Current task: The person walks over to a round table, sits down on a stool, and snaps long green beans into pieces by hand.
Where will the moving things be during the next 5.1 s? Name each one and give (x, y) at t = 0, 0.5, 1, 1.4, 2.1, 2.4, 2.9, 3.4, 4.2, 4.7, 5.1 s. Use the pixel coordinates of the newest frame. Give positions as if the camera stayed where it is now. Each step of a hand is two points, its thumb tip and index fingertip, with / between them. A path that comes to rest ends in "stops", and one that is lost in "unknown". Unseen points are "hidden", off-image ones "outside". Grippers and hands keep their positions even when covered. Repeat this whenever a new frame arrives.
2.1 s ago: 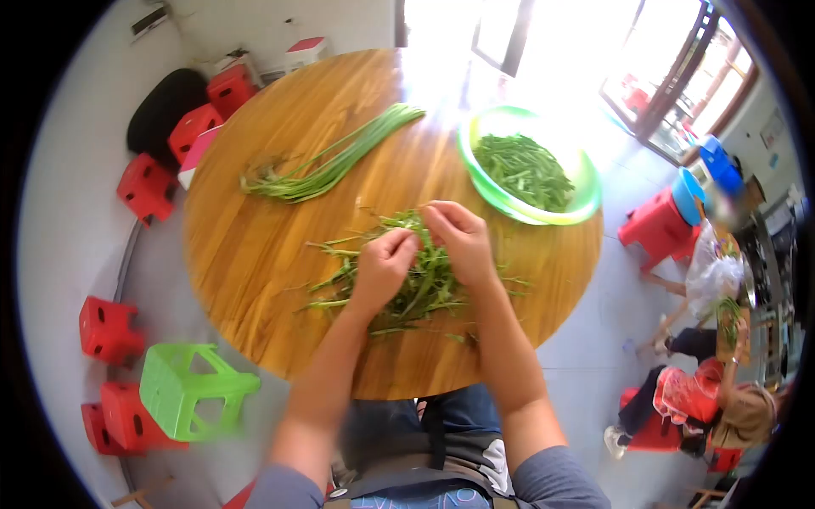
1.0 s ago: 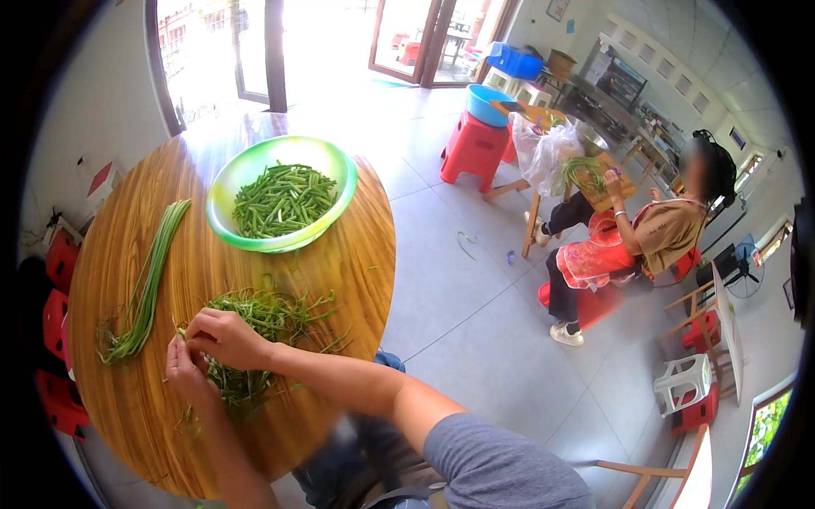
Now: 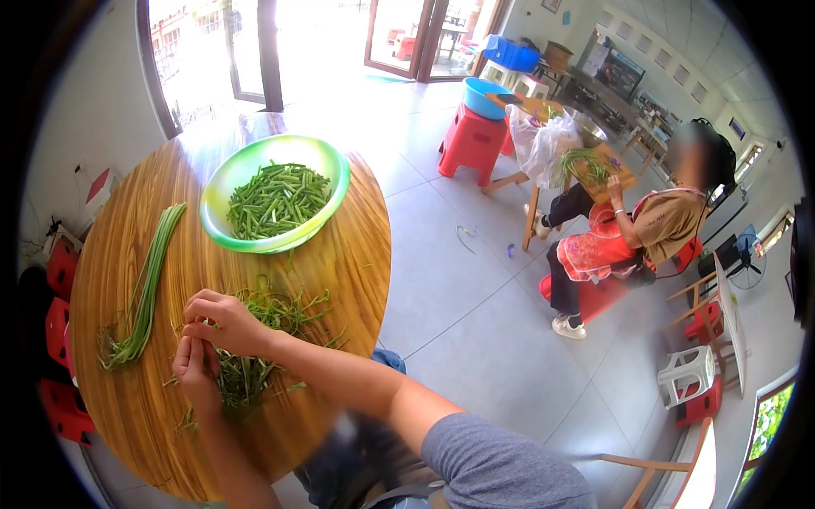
long green bean: (194, 331) (177, 334) (186, 343) (192, 327) (183, 348) (198, 363) (196, 370) (156, 352) (166, 362) (151, 350) (178, 344)
left hand: (192, 334)/(204, 338) (163, 340)/(173, 336) (177, 334)/(189, 331) (193, 336)/(206, 334) (165, 341)/(167, 332) (158, 344)/(161, 337) (156, 347)/(160, 337) (157, 357)/(156, 348) (155, 359)/(154, 348) (149, 355)/(147, 334) (165, 344)/(175, 329)
right hand: (190, 329)/(195, 321) (194, 335)/(201, 329) (210, 269)/(210, 258) (190, 314)/(189, 309) (206, 356)/(208, 355) (234, 262)/(230, 278) (233, 267)/(230, 254) (254, 127)/(257, 124) (236, 132)/(236, 132) (257, 231)/(248, 221) (331, 358)/(327, 355)

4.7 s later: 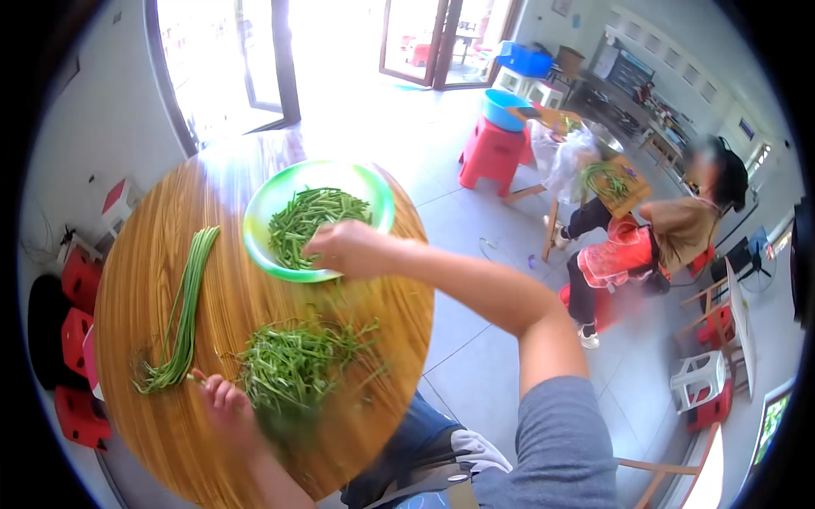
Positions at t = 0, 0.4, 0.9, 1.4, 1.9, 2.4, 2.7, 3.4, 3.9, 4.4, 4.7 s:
long green bean: (204, 383) (235, 378) (227, 377) (224, 377) (225, 377) (226, 378) (225, 379) (231, 377) (254, 380) (273, 384) (269, 390)
left hand: (201, 388)/(199, 368) (221, 379)/(231, 364) (215, 377)/(224, 364) (213, 377)/(220, 365) (215, 378)/(223, 366) (215, 378)/(223, 366) (214, 379)/(223, 367) (215, 379)/(226, 368) (246, 376)/(256, 366) (264, 374)/(279, 369) (260, 375)/(273, 376)
right hand: (320, 272)/(309, 262) (392, 386)/(387, 382) (384, 382)/(385, 378) (383, 383)/(389, 381) (384, 381)/(388, 379) (384, 382)/(387, 380) (384, 381)/(388, 379) (383, 380)/(387, 377) (269, 349)/(265, 342) (256, 348)/(252, 352) (256, 350)/(253, 353)

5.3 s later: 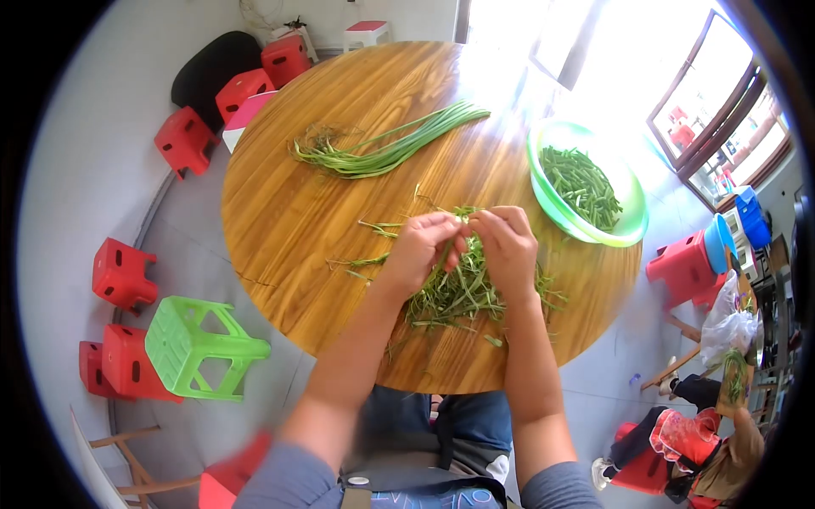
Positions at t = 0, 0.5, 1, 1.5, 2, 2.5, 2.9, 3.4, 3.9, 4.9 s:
long green bean: (456, 235) (461, 237) (461, 267) (460, 260) (428, 240) (448, 239) (476, 239) (488, 244) (478, 234) (458, 222)
left hand: (454, 220)/(466, 229) (465, 227)/(477, 225) (473, 232)/(488, 234) (463, 223)/(477, 222) (408, 192)/(420, 186) (449, 206)/(464, 202) (482, 239)/(484, 245) (483, 252)/(487, 243) (474, 237)/(478, 238) (449, 207)/(462, 215)
right hand: (478, 224)/(481, 217) (537, 201)/(534, 194) (485, 220)/(488, 215) (476, 230)/(476, 224) (528, 277)/(530, 269) (489, 219)/(494, 203) (490, 215)/(491, 210) (486, 218)/(480, 226) (509, 203)/(499, 200) (485, 221)/(486, 214)

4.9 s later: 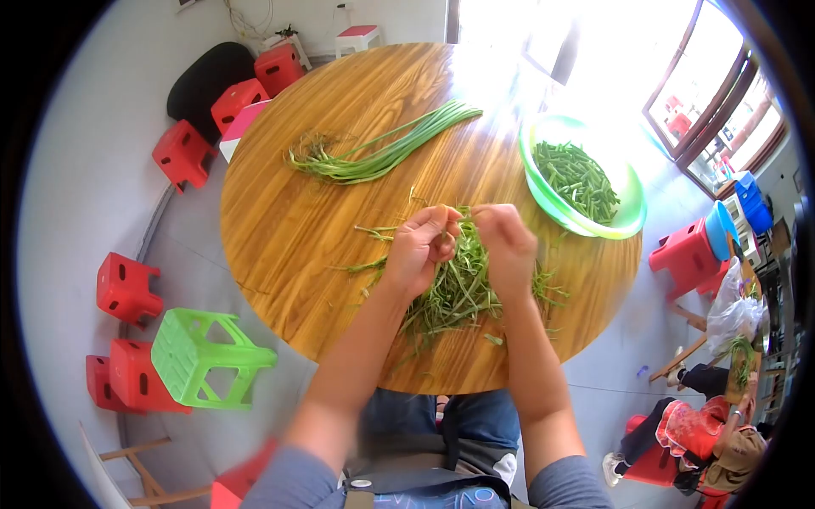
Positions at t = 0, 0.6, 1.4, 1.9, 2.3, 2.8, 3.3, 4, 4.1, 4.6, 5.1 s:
long green bean: (451, 223) (467, 222) (452, 237) (460, 222) (457, 225) (412, 196) (456, 226) (468, 223) (451, 229) (442, 234) (449, 215)
left hand: (441, 209)/(455, 216) (466, 234)/(467, 226) (461, 223)/(471, 209) (458, 230)/(467, 213) (464, 232)/(463, 216) (409, 199)/(422, 195) (450, 224)/(462, 233) (463, 233)/(467, 242) (456, 229)/(461, 241) (436, 226)/(441, 237) (436, 209)/(442, 206)
right hand: (478, 220)/(478, 214) (490, 211)/(490, 205) (503, 205)/(494, 195) (480, 213)/(478, 202) (470, 229)/(469, 224) (464, 250)/(461, 248) (487, 211)/(480, 205) (475, 231)/(475, 223) (460, 233)/(465, 224) (455, 242)/(452, 230) (461, 235)/(460, 228)

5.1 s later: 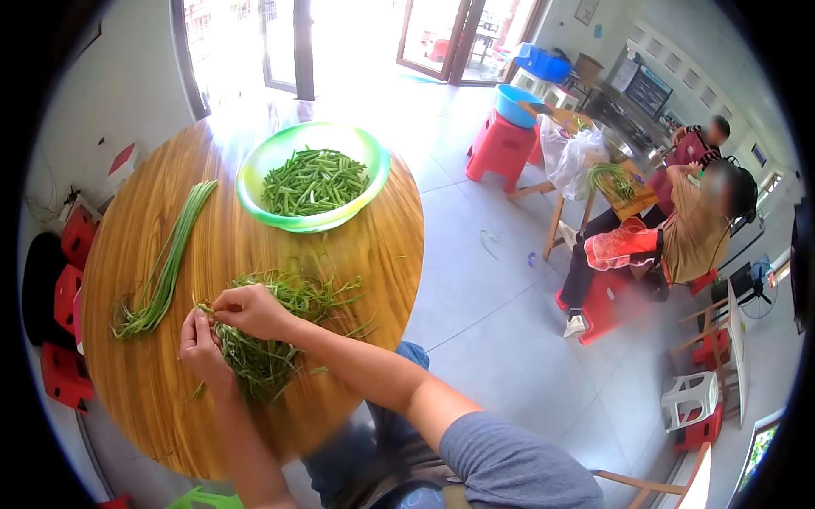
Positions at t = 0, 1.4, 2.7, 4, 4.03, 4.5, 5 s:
long green bean: (205, 309) (233, 312) (247, 317) (253, 303) (253, 303) (282, 315) (289, 317)
left hand: (196, 311)/(201, 304) (229, 314)/(237, 304) (242, 315)/(260, 303) (257, 323)/(243, 300) (257, 322)/(244, 300) (281, 320)/(293, 320) (289, 327)/(293, 320)
right hand: (219, 319)/(216, 313) (232, 293)/(230, 279) (265, 313)/(231, 306) (259, 301)/(259, 302) (260, 302)/(259, 302) (298, 316)/(281, 306) (295, 327)/(306, 319)

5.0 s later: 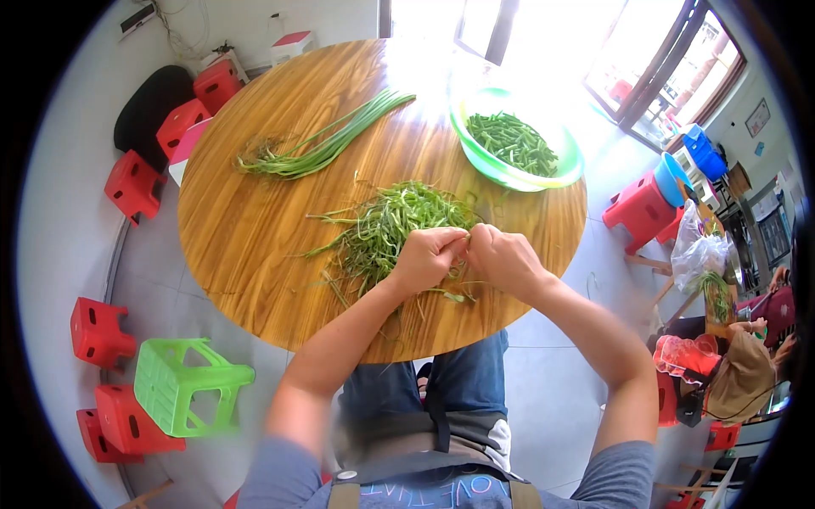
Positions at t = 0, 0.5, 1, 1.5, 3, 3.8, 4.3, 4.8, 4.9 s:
long green bean: (469, 235) (465, 218) (461, 213) (554, 123) hidden hidden hidden hidden hidden
long green bean: hidden hidden hidden hidden (346, 123) (422, 173) (402, 206) (347, 249) (353, 253)
left hand: (464, 244)/(467, 240) (451, 228)/(455, 215) (452, 228)/(453, 216) (448, 225)/(439, 213) (363, 116)/(359, 111) (427, 184)/(421, 177) (388, 236)/(384, 234) (413, 183)/(416, 182) (422, 185)/(429, 184)
right hand: (471, 247)/(484, 245) (472, 220)/(469, 225) (475, 211)/(462, 207) (555, 133)/(567, 125) (472, 180)/(470, 184) (497, 174)/(498, 169) (467, 148)/(453, 139) (418, 164)/(407, 156) (435, 164)/(419, 159)

